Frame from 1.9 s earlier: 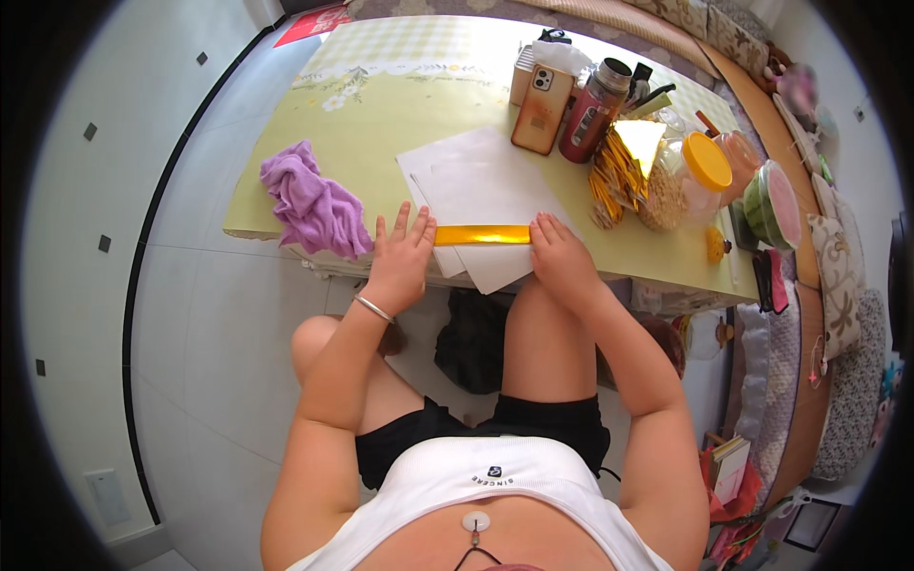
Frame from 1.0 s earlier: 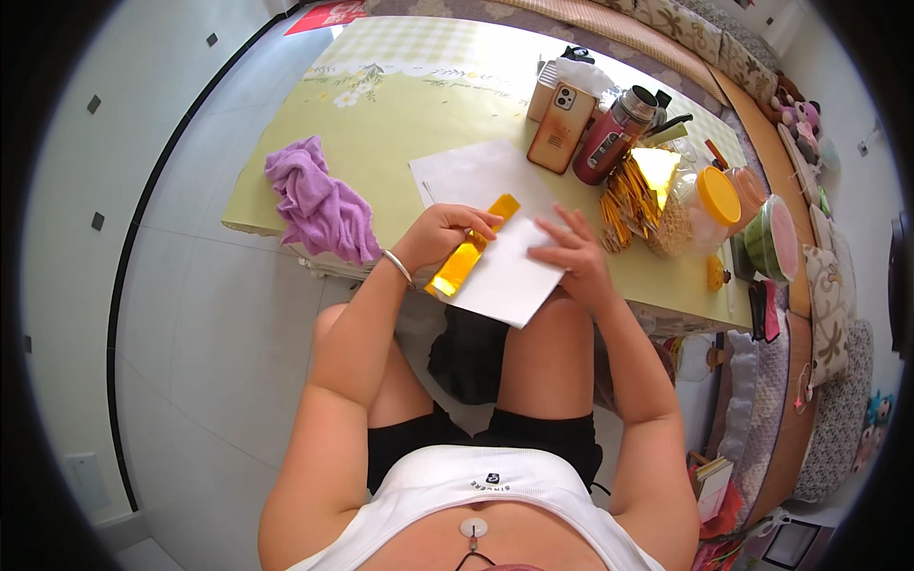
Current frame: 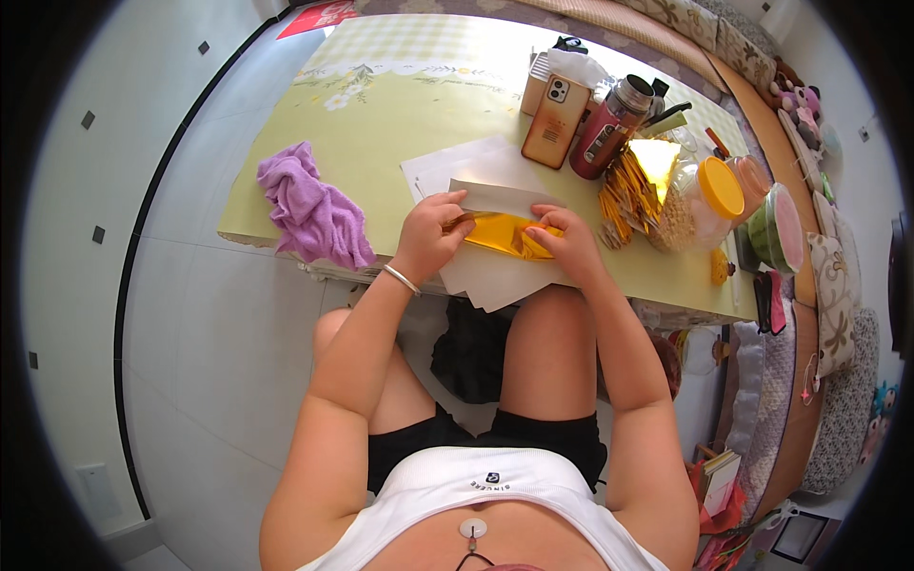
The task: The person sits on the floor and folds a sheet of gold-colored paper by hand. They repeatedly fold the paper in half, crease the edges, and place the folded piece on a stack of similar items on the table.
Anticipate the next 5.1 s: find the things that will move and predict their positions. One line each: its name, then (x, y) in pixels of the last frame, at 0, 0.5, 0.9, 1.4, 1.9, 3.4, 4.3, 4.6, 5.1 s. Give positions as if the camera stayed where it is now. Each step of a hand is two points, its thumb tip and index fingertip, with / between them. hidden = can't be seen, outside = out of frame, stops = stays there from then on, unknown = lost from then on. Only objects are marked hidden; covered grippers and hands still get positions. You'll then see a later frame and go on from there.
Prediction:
gold foil paper sheet: (504, 227) (504, 218) (503, 219) (504, 218) (502, 223) (476, 225) (492, 239) stops
left hand: (469, 224)/(466, 219) (471, 205)/(462, 187) (516, 272)/(510, 219) (518, 273)/(518, 222) (479, 263)/(459, 202) (488, 252)/(475, 256) (456, 265)/(466, 256) (459, 267)/(466, 253) (463, 235)/(452, 234)
right hand: (531, 231)/(539, 231) (545, 224)/(556, 227) (548, 224)/(556, 228) (548, 225)/(558, 218) (539, 268)/(546, 229) (491, 293)/(497, 239) (521, 268)/(524, 260) (492, 267)/(503, 259) (500, 259)/(508, 254)

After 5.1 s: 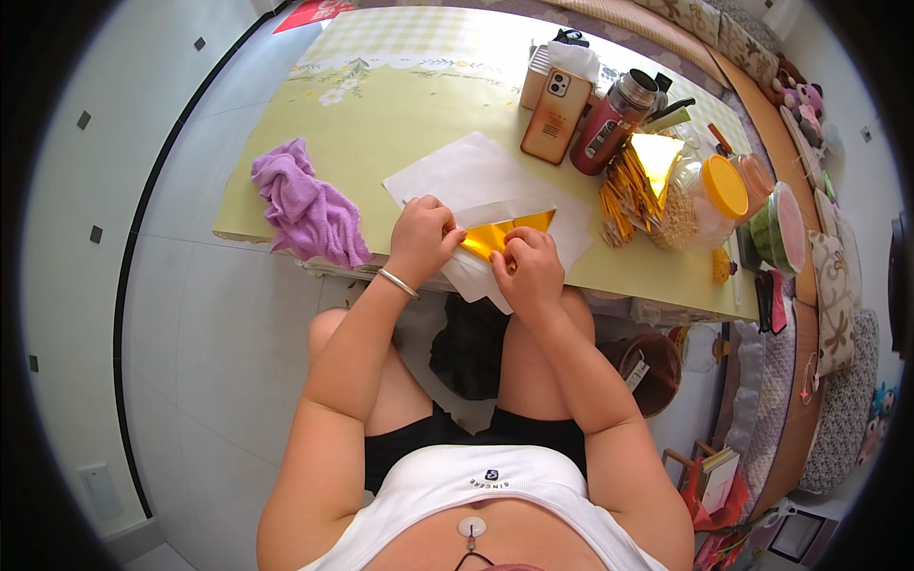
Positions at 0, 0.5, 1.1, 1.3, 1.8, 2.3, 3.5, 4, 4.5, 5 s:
gold foil paper sheet: (490, 234) (491, 233) (498, 239) (498, 236) (511, 245) (518, 241) (509, 236) (508, 239) (513, 234) (487, 182)
left hand: (460, 232)/(448, 231) (458, 256)/(461, 252) (470, 245)/(469, 222) (473, 224)/(463, 192) (487, 262)/(495, 232) (483, 269)/(497, 233) (477, 277)/(504, 245) (480, 262)/(473, 226) (477, 240)/(478, 226) (432, 193)/(434, 187)
right hand: (497, 256)/(506, 252) (495, 252)/(489, 225) (536, 232)/(536, 195) (536, 213)/(520, 176) (529, 247)/(521, 224) (557, 214)/(551, 209) (537, 245)/(546, 202) (544, 261)/(543, 209) (548, 229)/(546, 209) (540, 200)/(547, 196)

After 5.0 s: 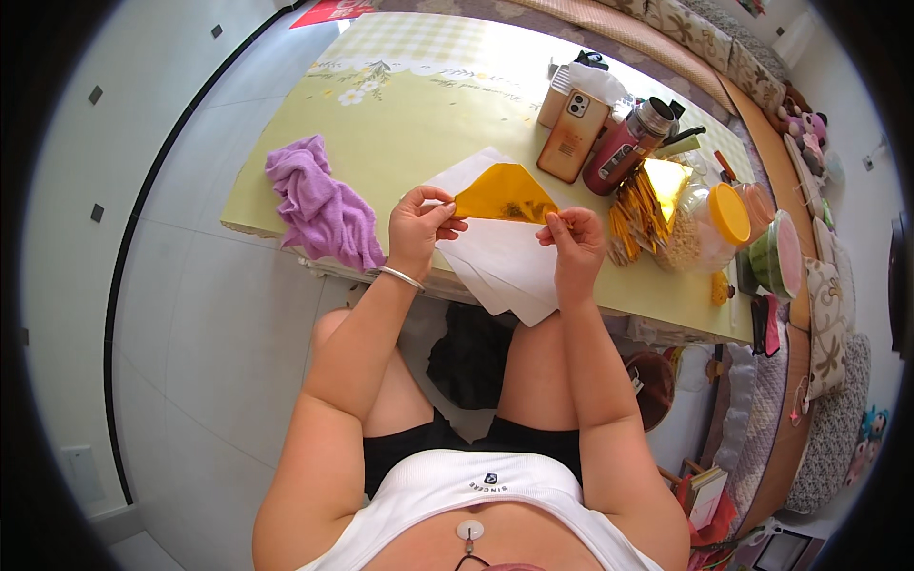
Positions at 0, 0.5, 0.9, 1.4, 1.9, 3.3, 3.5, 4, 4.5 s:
gold foil paper sheet: (504, 196) (508, 206) (511, 218) (668, 168) (676, 181) stops
gold foil paper sheet: (498, 243) (498, 243) (498, 243) (498, 243) (498, 243) (549, 207) (534, 205) (506, 220) (509, 232)
left hand: (449, 202)/(450, 196) (451, 205)/(454, 200) (451, 217)/(451, 215) (593, 186)/(585, 191) (642, 195)/(631, 202) (479, 248)/(486, 194) (479, 254)/(503, 220) (454, 258)/(472, 254) (453, 235)/(439, 243)
right hand: (554, 216)/(560, 212) (558, 224)/(552, 222) (564, 229)/(553, 228) (555, 250)/(547, 249) (577, 254)/(572, 258) (517, 289)/(526, 262) (514, 278)/(517, 264) (532, 295)/(538, 254) (544, 249)/(557, 258)

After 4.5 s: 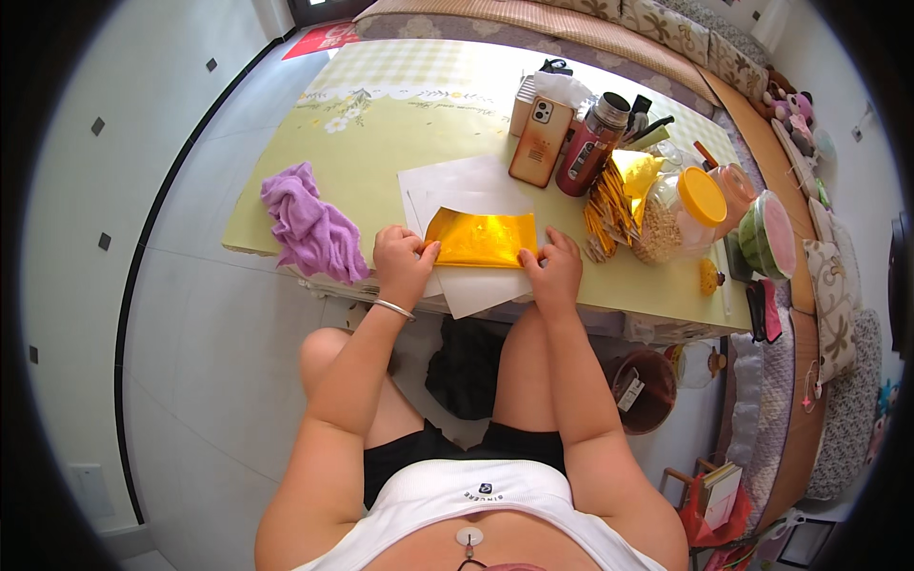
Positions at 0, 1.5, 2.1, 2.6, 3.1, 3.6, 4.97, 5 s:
gold foil paper sheet: (481, 238) (479, 243) (477, 241) (476, 255) (479, 266) (483, 269) stops
left hand: (434, 246)/(422, 255) (432, 241)/(419, 204) (427, 233)/(428, 232) (429, 237)/(428, 243) (432, 255)/(422, 257) (443, 290)/(429, 269) (455, 281)/(489, 263) (456, 283)/(492, 267)
right hand: (524, 254)/(537, 262) (524, 268)/(546, 238) (526, 242)/(542, 223) (529, 241)/(524, 246) (531, 251)/(537, 260) stops

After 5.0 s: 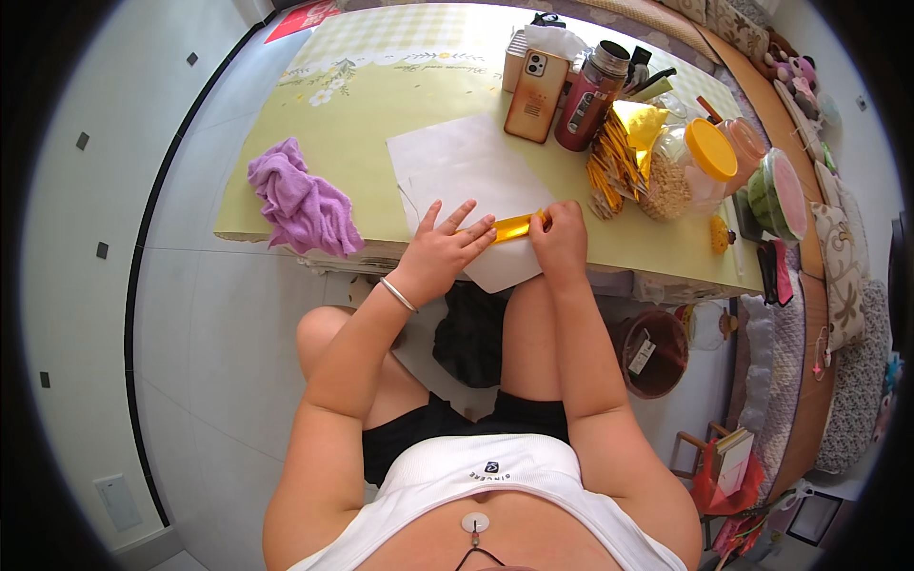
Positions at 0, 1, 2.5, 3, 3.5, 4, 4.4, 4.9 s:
gold foil paper sheet: (488, 231) (483, 235) (476, 203) (480, 224) (483, 217) (492, 233) (496, 201) (492, 225)
left hand: (457, 248)/(494, 229) (438, 270)/(436, 235) (467, 224)/(460, 208) (473, 236)/(471, 219) (473, 229)/(474, 215) (465, 221)/(477, 218) (477, 276)/(478, 236) (453, 242)/(445, 240)

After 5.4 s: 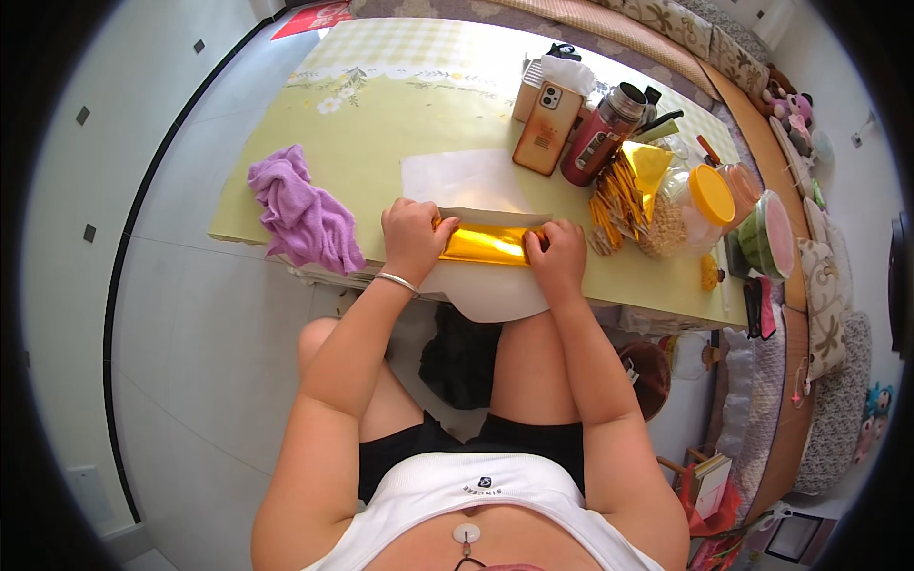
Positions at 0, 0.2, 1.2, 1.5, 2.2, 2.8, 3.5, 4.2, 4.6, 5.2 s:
gold foil paper sheet: (488, 238) (489, 238) (485, 237) (485, 238) (489, 229) (467, 229) (465, 230) (471, 237) (474, 241) (480, 233)
left hand: (456, 219)/(434, 228) (455, 217)/(437, 221) (500, 298)/(497, 241) (498, 303)/(501, 243) (477, 263)/(473, 229) (492, 258)/(480, 260) (488, 252)/(476, 256) (437, 273)/(444, 246) (441, 268)/(448, 259) (454, 264)/(450, 258)
right hand: (532, 235)/(542, 241) (530, 234)/(540, 238) (532, 232)/(541, 235) (519, 240)/(533, 212) (528, 258)/(522, 239) (513, 245)/(519, 242) (489, 295)/(496, 244) (494, 304)/(477, 269) (494, 274)/(501, 265) (492, 263)/(499, 260)

